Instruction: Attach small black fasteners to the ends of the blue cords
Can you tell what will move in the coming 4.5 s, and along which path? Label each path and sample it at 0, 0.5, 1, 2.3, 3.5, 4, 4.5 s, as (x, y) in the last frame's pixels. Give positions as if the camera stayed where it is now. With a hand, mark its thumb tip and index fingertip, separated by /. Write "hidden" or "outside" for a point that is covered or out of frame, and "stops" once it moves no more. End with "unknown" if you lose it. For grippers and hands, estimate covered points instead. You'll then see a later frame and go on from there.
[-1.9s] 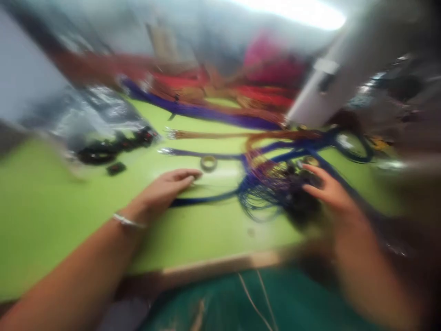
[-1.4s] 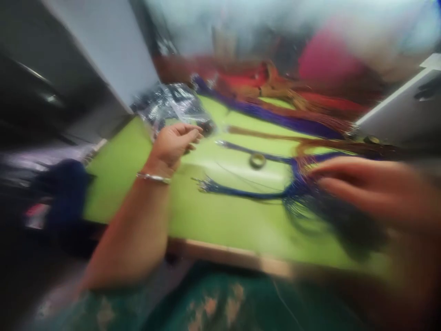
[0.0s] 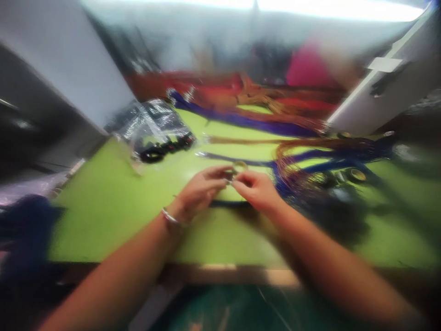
thin blue cord: (247, 202) (249, 207) (250, 209) (248, 205) (248, 201) (241, 191) (237, 191)
left hand: (231, 183)/(234, 168) (227, 182)/(235, 170) (227, 179)/(232, 169) (230, 182)/(231, 175) (235, 187)/(231, 180) stops
right hand: (234, 185)/(235, 189) (239, 182)/(238, 187) (242, 185)/(242, 190) (242, 182)/(242, 186) (239, 187)/(240, 191) (228, 161)/(225, 163) (220, 151)/(221, 155)

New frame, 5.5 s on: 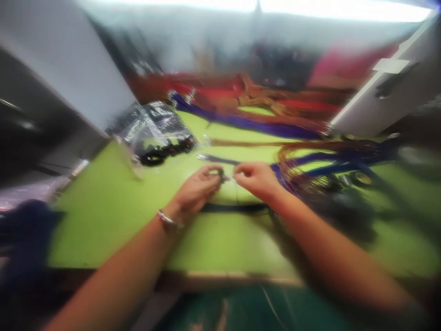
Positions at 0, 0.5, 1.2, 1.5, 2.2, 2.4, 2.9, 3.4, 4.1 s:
thin blue cord: (232, 177) (233, 182) (231, 182) (232, 182) (233, 180) (249, 179) (246, 173) (247, 173) (234, 180)
thin brown cord: hidden hidden hidden hidden hidden hidden hidden (224, 142) (231, 164)
left hand: (224, 179)/(223, 169) (229, 181)/(227, 173) (231, 185)/(226, 175) (230, 181)/(227, 173) (230, 181)/(228, 174) (227, 176)/(224, 171) stops
right hand: (235, 176)/(233, 179) (236, 181)/(234, 184) (234, 182)/(233, 187) (237, 182)/(236, 186) (236, 178)/(235, 182) (236, 150)/(233, 151) (233, 141)/(235, 142) (225, 137)/(226, 139) (236, 170)/(233, 175)

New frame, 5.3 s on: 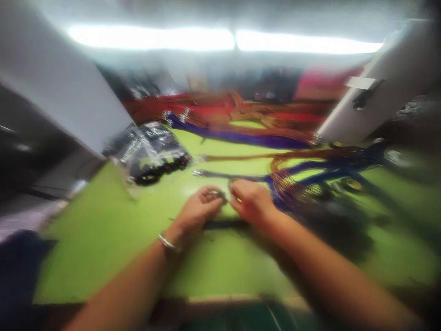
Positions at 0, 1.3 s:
left hand: (226, 200)/(221, 192) (230, 202)/(230, 194)

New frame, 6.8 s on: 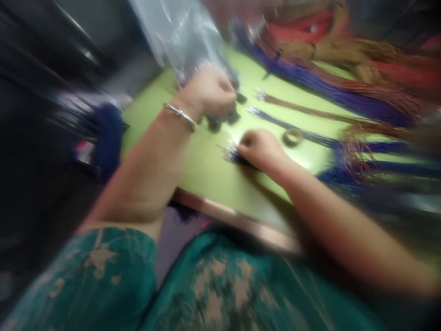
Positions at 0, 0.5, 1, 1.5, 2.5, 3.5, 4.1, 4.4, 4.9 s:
small black fastener: hidden hidden (255, 121) (267, 119) (266, 126) (267, 131) (269, 129) (268, 131) (264, 131)
thin blue cord: (236, 149) (251, 149) (270, 158) (285, 156) (276, 136) (275, 136) (275, 154) stops
left hand: (233, 98)/(232, 100) (240, 113)/(238, 112) (259, 118)/(262, 112) (265, 118)/(269, 115) (271, 126)/(274, 124) (271, 129)/(274, 123) (274, 130)/(273, 126) (274, 132)/(272, 127) (271, 132)/(269, 129)
right hand: (240, 148)/(241, 151) (254, 135)/(255, 136) (282, 132)/(283, 137) (281, 136)/(278, 140) (280, 134)/(279, 139) (280, 137)/(277, 142) (277, 135)/(277, 138) (277, 139)/(275, 143) (277, 133)/(273, 136)

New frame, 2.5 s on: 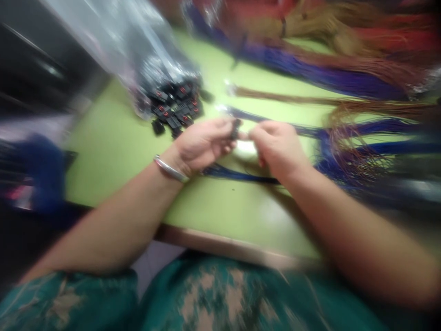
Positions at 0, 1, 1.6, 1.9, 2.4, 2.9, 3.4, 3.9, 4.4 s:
thin blue cord: (248, 140) (247, 140) (251, 162) (250, 164) (250, 163) (242, 158) stops
thin blue cord: hidden hidden hidden hidden hidden hidden (249, 111) (226, 105) (252, 134)
right hand: (252, 136)/(252, 144) (254, 140)/(251, 147) (249, 138)/(250, 142) (252, 141)/(249, 146) (251, 135)/(247, 138) (258, 115)/(259, 118) (252, 110)/(252, 113) (233, 105)/(228, 112) (258, 135)/(252, 140)

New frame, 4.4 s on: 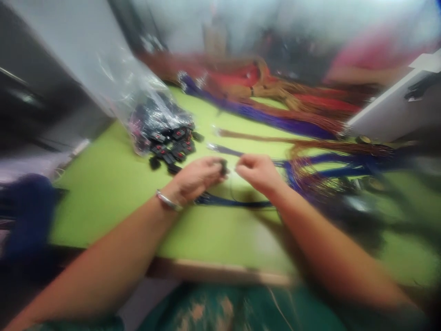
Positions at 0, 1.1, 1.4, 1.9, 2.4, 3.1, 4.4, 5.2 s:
right hand: (240, 169)/(236, 172) (237, 171)/(237, 178) (239, 171)/(238, 175) (237, 170)/(240, 177) (236, 171)/(240, 177) (234, 172)/(236, 180) (234, 169)/(236, 175) (252, 136)/(252, 135)

